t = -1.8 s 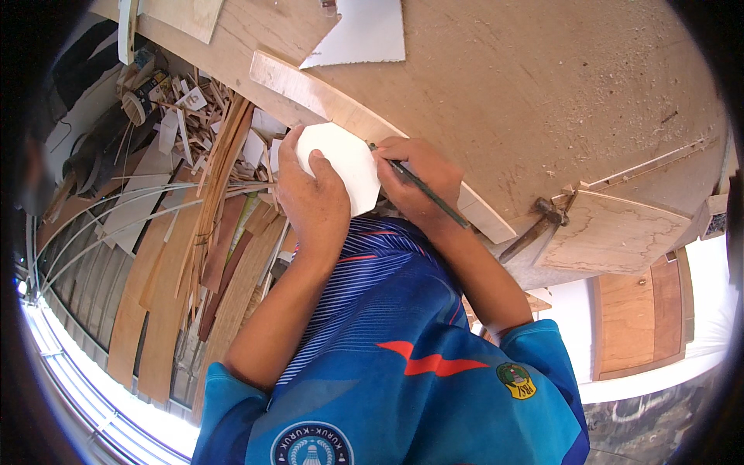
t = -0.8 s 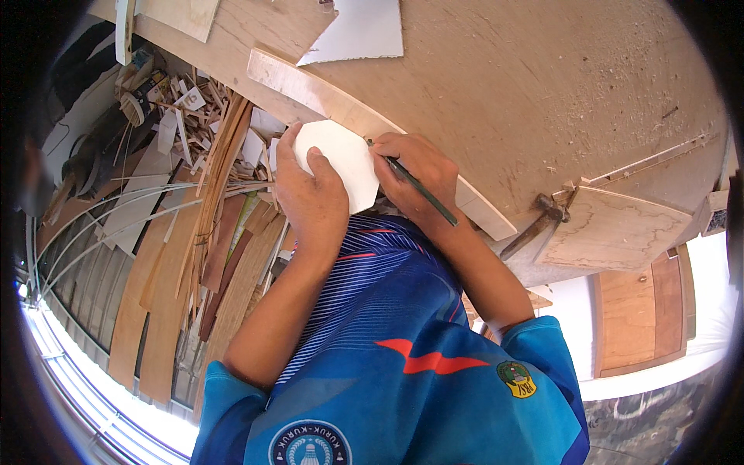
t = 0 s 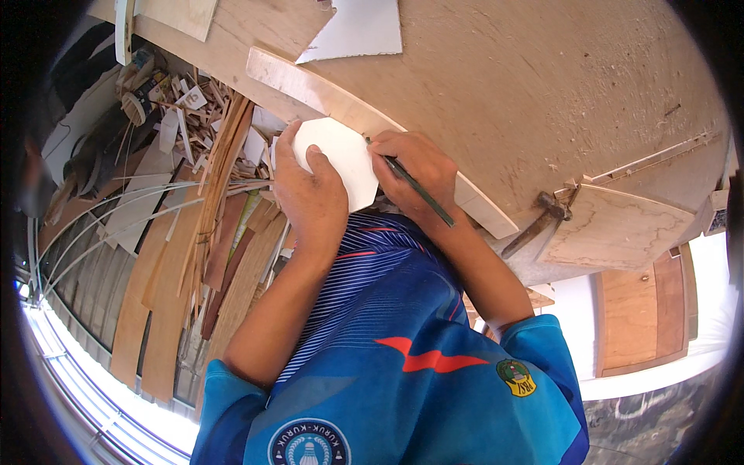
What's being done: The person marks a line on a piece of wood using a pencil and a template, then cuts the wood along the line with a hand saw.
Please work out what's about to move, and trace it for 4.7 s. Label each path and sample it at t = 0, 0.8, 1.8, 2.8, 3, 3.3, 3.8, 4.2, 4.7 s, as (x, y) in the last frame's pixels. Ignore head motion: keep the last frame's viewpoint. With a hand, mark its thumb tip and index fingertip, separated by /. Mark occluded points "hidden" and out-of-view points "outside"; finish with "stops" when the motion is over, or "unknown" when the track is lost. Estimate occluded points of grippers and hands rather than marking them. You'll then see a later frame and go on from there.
white octagonal template: (336, 164) (339, 164) (351, 173) stops
dark green pencil: (410, 183) (410, 163) (434, 151) (498, 184) (495, 183) (453, 199) (431, 206) stops
left hand: (312, 148)/(299, 124) (313, 150)/(293, 125) (332, 167)/(298, 146) (339, 173)/(298, 155) stops
right hand: (379, 155)/(382, 150) (399, 179)/(397, 178) (396, 177)/(411, 186) (468, 176)/(443, 190) (468, 178)/(444, 192) (416, 171)/(422, 166) (404, 176)/(408, 173) stops

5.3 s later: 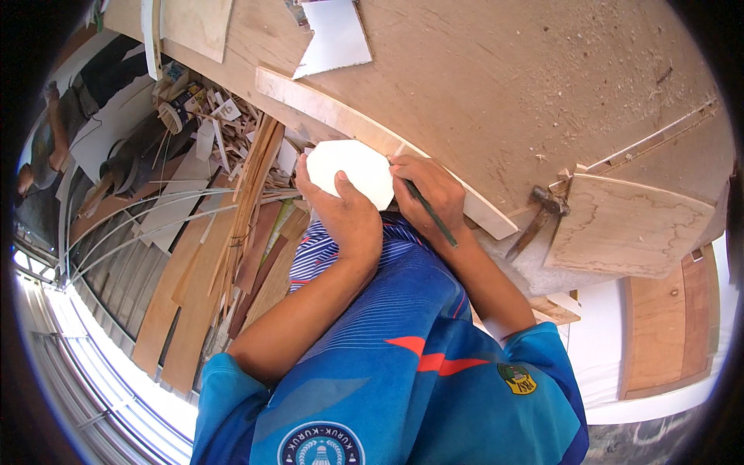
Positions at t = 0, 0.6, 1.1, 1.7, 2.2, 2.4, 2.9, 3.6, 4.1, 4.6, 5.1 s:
white octagonal template: (351, 174) (351, 173) (352, 171) (355, 179) (366, 186) (369, 186) (373, 190) (376, 192) stops
dark green pencil: (423, 203) (404, 197) (425, 174) (434, 176) (448, 174) (451, 179) (458, 184) (459, 188) (477, 238) (454, 222) (451, 223)
left hand: (339, 175)/(301, 158) (337, 174)/(302, 156) (341, 173)/(305, 156) (350, 172)/(347, 156) (356, 165)/(357, 155) (359, 165)/(358, 153) (362, 169)/(356, 157) (365, 173)/(355, 162) stops
right hand: (397, 176)/(399, 172) (396, 197)/(407, 213) (384, 183)/(388, 210) (390, 180)/(395, 203) (403, 176)/(405, 195) (406, 177)/(405, 196) (412, 185)/(408, 199) (419, 184)/(411, 200) (479, 220)/(444, 207) (425, 195)/(430, 190) (424, 194)/(431, 190)

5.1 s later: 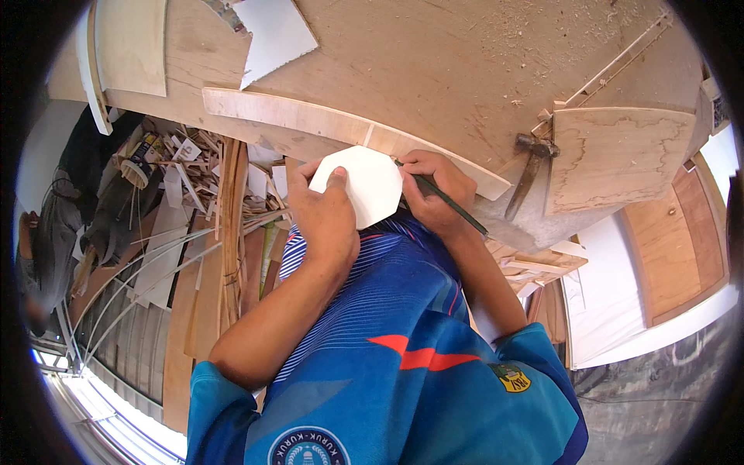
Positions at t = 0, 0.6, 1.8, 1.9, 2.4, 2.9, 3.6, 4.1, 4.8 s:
white octagonal template: (358, 186) (358, 186) (365, 182) (366, 183) (381, 194) (393, 197) (394, 197) stops
dark green pencil: (442, 195) (441, 195) (430, 153) (430, 151) (445, 149) (460, 152) (458, 151) (493, 167) (482, 198)
left hand: (341, 169)/(326, 161) (341, 169)/(327, 162) (347, 167)/(340, 147) (352, 170)/(348, 147) (372, 171)/(369, 154) (378, 173)/(374, 159) (380, 174)/(374, 161) (382, 174)/(378, 156) (385, 175)/(381, 157)
right hand: (406, 174)/(412, 168) (405, 170)/(412, 167) (396, 170)/(394, 191) (399, 169)/(397, 191) (411, 165)/(399, 175) (429, 170)/(417, 178) (421, 170)/(411, 177) (461, 180)/(446, 198) (442, 178)/(448, 174)

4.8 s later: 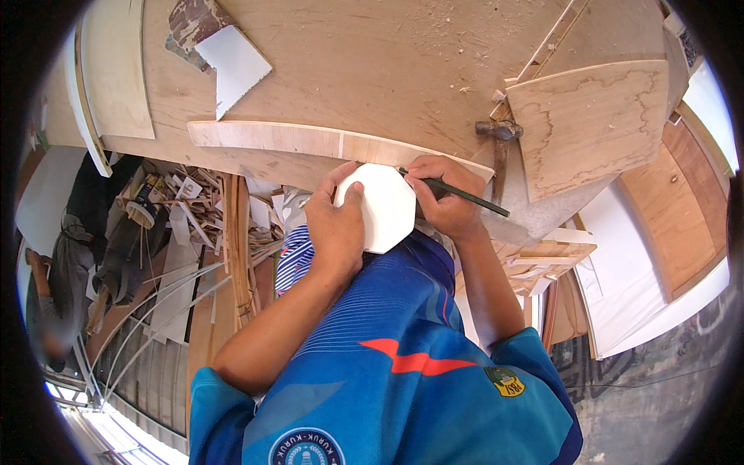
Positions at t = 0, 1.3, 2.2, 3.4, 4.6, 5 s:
white octagonal template: (375, 207) (375, 207) (377, 203) (395, 117) (208, 250) (155, 209)
dark green pencil: (455, 192) (449, 194) (459, 189) (452, 180) (216, 280) (193, 289)
left hand: (358, 184)/(354, 169) (358, 185)/(355, 169) (358, 182)/(355, 163) (199, 197)/(200, 169) (194, 230)/(191, 198) (132, 218)/(134, 181)
right hand: (412, 179)/(416, 173) (410, 177)/(414, 175) (420, 171)/(423, 168) (405, 160)/(416, 135) (221, 277)/(176, 263) (181, 278)/(149, 262)

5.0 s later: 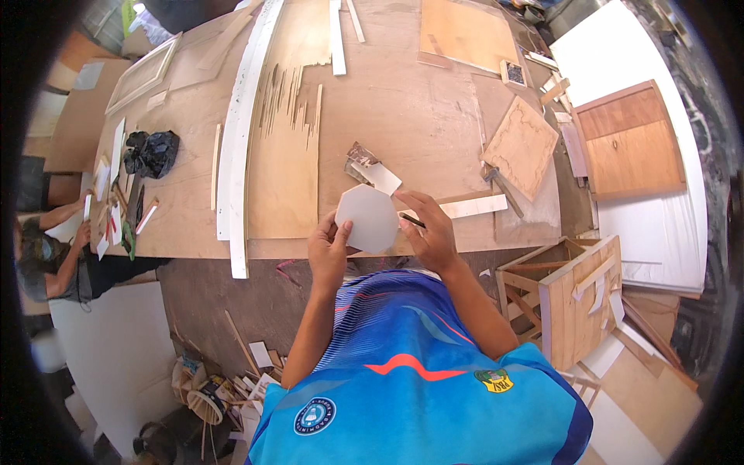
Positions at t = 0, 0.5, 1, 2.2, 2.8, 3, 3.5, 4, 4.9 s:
white octagonal template: (366, 219) (311, 222) (300, 219) (307, 245) (320, 265) (327, 265) (345, 260) (361, 257) (391, 245)
dark green pencil: (413, 221) (358, 259) (335, 273) (357, 255) (357, 251) (361, 252) (382, 251) (395, 250) (428, 243)
left hand: (348, 221)/(348, 209) (293, 222)/(296, 213) (287, 225)/(287, 214) (294, 244)/(297, 237) (308, 261)/(311, 257) (314, 260)/(317, 255) (331, 257)/(332, 251) (348, 255)/(348, 248) (377, 243)/(376, 235)
right hand: (402, 223)/(398, 192) (349, 257)/(348, 224) (333, 272)/(328, 239) (349, 262)/(346, 238) (366, 261)/(364, 233) (370, 262)/(370, 232) (392, 260)/(397, 227) (406, 259)/(410, 225) (441, 251)/(441, 220)

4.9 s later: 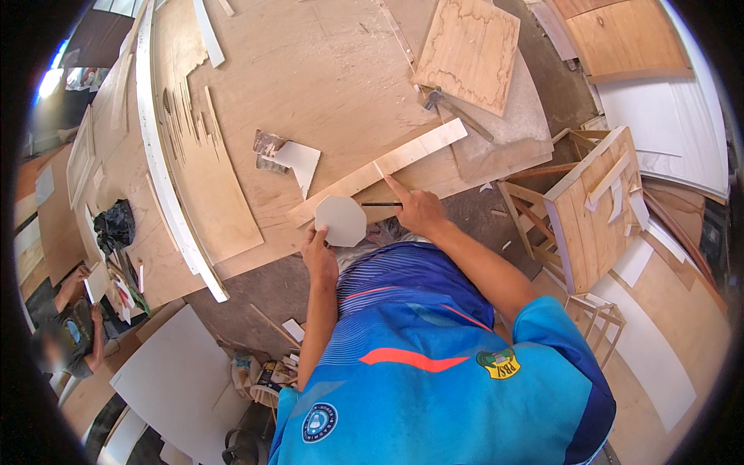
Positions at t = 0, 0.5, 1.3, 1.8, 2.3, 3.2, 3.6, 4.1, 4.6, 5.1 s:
white octagonal template: (341, 221) (347, 218) (338, 216) (299, 234) (295, 256) (353, 154) (346, 132) (337, 143) stops
dark green pencil: (381, 205) (398, 197) (402, 200) (345, 226) (335, 260) (378, 134) (359, 124) (302, 154) (294, 170) (294, 170)
left hand: (323, 226)/(322, 216) (329, 223)/(326, 212) (320, 220)/(318, 209) (290, 236)/(290, 224) (291, 255)/(290, 239) (331, 235)/(325, 226) (325, 240)/(321, 231) (298, 235)/(296, 223) (259, 275)/(258, 264) (254, 320)/(254, 310)
right hand: (400, 209)/(390, 173) (412, 200)/(405, 163) (408, 202)/(405, 165) (368, 218)/(371, 197) (369, 247)/(373, 230) (369, 147)/(376, 145) (373, 136)/(377, 112) (355, 159)/(347, 143) (281, 252)/(275, 243) (276, 286)/(270, 277)

